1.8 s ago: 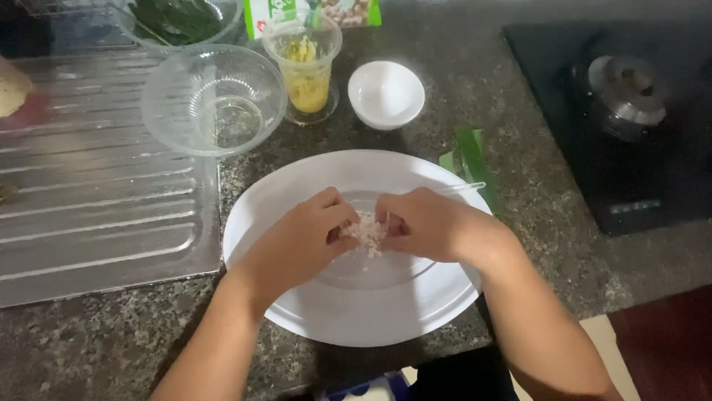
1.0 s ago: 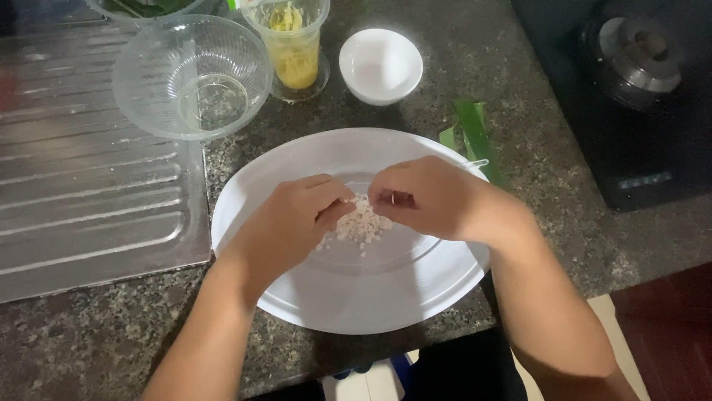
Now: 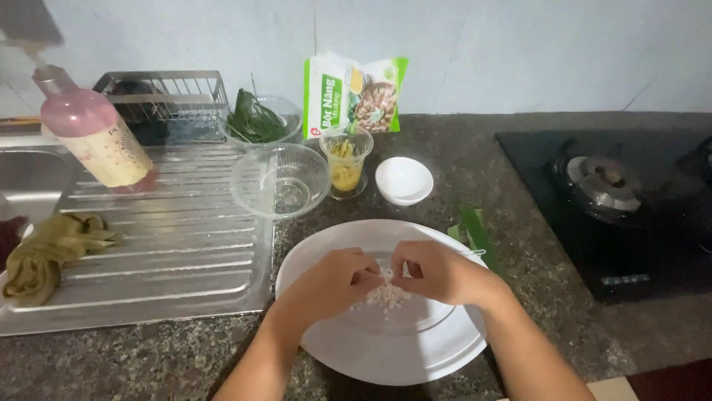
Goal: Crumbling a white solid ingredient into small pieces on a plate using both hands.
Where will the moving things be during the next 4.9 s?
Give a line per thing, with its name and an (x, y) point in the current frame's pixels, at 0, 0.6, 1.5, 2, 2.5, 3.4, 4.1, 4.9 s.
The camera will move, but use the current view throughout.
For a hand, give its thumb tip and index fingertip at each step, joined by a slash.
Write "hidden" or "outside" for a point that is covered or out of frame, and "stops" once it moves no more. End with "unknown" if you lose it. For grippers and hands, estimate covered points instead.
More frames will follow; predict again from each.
left hand: (372, 277)/(379, 278) (373, 270)/(377, 268) (379, 290)/(366, 283) (377, 283)/(369, 288) (376, 285)/(371, 280) (376, 279)/(377, 275) (370, 279)/(371, 279) (374, 284)/(372, 289)
right hand: (400, 282)/(398, 278) (403, 260)/(402, 271) (383, 290)/(391, 285) (386, 283)/(393, 285) (386, 285)/(386, 279) (385, 279)/(382, 280) (390, 272)/(386, 277) (388, 279)/(388, 282)

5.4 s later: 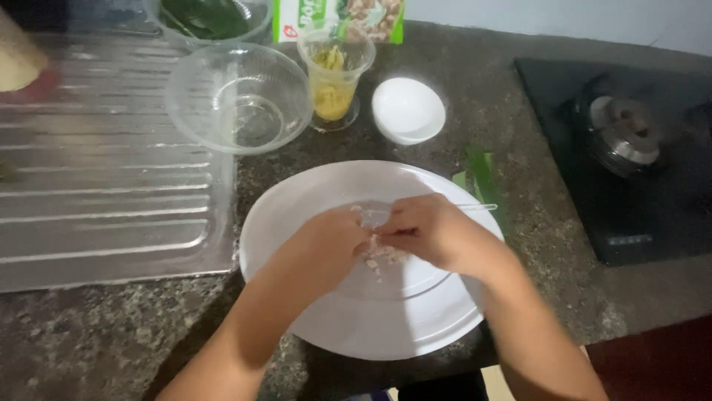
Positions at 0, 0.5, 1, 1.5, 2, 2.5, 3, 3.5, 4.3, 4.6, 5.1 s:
white crumbly dough: (380, 251) (380, 240) (388, 240) (387, 237) (388, 243) (397, 222) (389, 229) (384, 234) stops
clear plastic spoon: (467, 207) (467, 207) (467, 207) (467, 207) (423, 214) (427, 216) (421, 189) (445, 203) (403, 203) (386, 216) (395, 205)
left hand: (368, 245)/(359, 251) (356, 224)/(365, 215) (385, 245)/(378, 229) (387, 240)/(374, 240) (394, 251)/(389, 232) (386, 227)/(388, 213) (381, 235)/(386, 223) (387, 262)/(376, 228) (370, 245)/(367, 232) (372, 243)/(366, 231) (366, 242)/(365, 225)
right hand: (376, 238)/(379, 240) (435, 242)/(430, 247) (392, 260)/(419, 263) (384, 253)/(414, 263) (422, 219)/(408, 201) (414, 224)/(407, 209) (429, 195)/(427, 201) (453, 169)/(435, 182) (409, 178)/(395, 203) (396, 190)/(384, 214) (402, 184)/(388, 209)

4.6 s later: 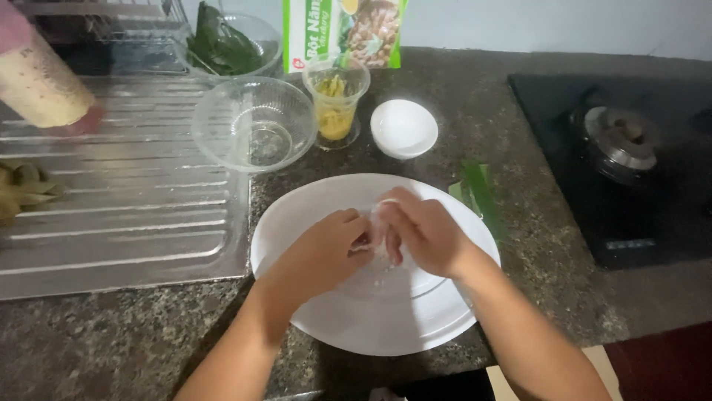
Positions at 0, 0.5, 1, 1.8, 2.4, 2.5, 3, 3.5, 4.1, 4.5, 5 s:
clear plastic spoon: (377, 226) (385, 216) (385, 215) (408, 221) (394, 237) (394, 237) (387, 241) (387, 243) (381, 242) (382, 241) (388, 235)
left hand: (371, 254)/(367, 244) (366, 254)/(366, 238) (365, 253)/(366, 239) (364, 240)/(369, 236) (383, 251)/(381, 239) (380, 251)/(377, 243) (381, 245)/(376, 242) (375, 240)/(367, 247) (369, 240)/(360, 249) stops
right hand: (388, 204)/(379, 226) (392, 198)/(382, 221) (396, 197)/(383, 215) (419, 227)/(420, 230) (402, 255)/(400, 246) (398, 249)/(401, 249) (404, 266)/(391, 245) (399, 258)/(394, 249) (395, 255)/(394, 250) (398, 256)/(397, 253) (406, 249)/(400, 241)

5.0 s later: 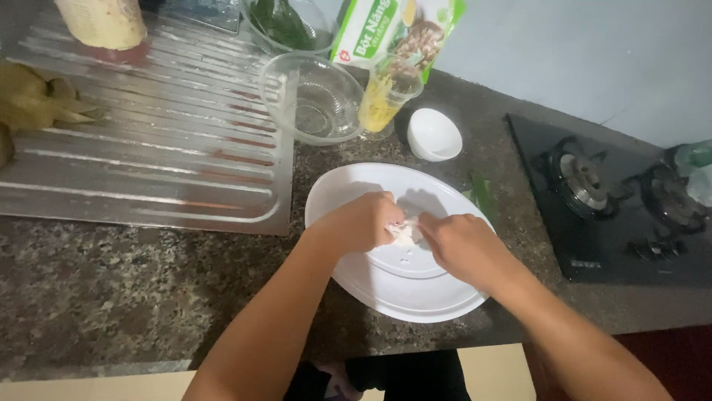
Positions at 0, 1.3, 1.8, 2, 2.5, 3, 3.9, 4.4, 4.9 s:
left hand: (388, 228)/(378, 234) (391, 228)/(381, 237) (388, 228)/(379, 235) (391, 230)/(382, 237) (391, 231)/(393, 233) (390, 234)/(397, 228) stops

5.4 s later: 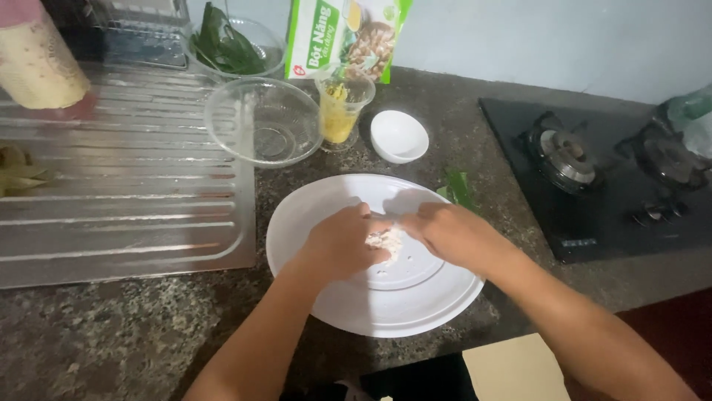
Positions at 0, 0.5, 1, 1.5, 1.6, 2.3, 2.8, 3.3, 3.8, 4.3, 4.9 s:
clear plastic spoon: (393, 222) (390, 228) (389, 226) (393, 223) (393, 227) (393, 225) (389, 235) (387, 240) (391, 245) stops
left hand: (387, 253)/(385, 234) (388, 250)/(385, 236) (388, 251)/(385, 232) (389, 253)/(385, 229) (384, 257)/(385, 234) (388, 253)/(383, 225) (369, 255)/(374, 230) (373, 252)/(375, 232) (371, 251)/(373, 237) stops
right hand: (409, 234)/(402, 231) (408, 240)/(399, 237) (406, 239)/(394, 234) (404, 231)/(396, 226) (400, 238)/(393, 230) (410, 236)/(403, 231) (412, 250)/(410, 249) (407, 256)/(403, 255) (411, 265)/(402, 260) (412, 263)/(406, 262) (410, 255)/(409, 257)

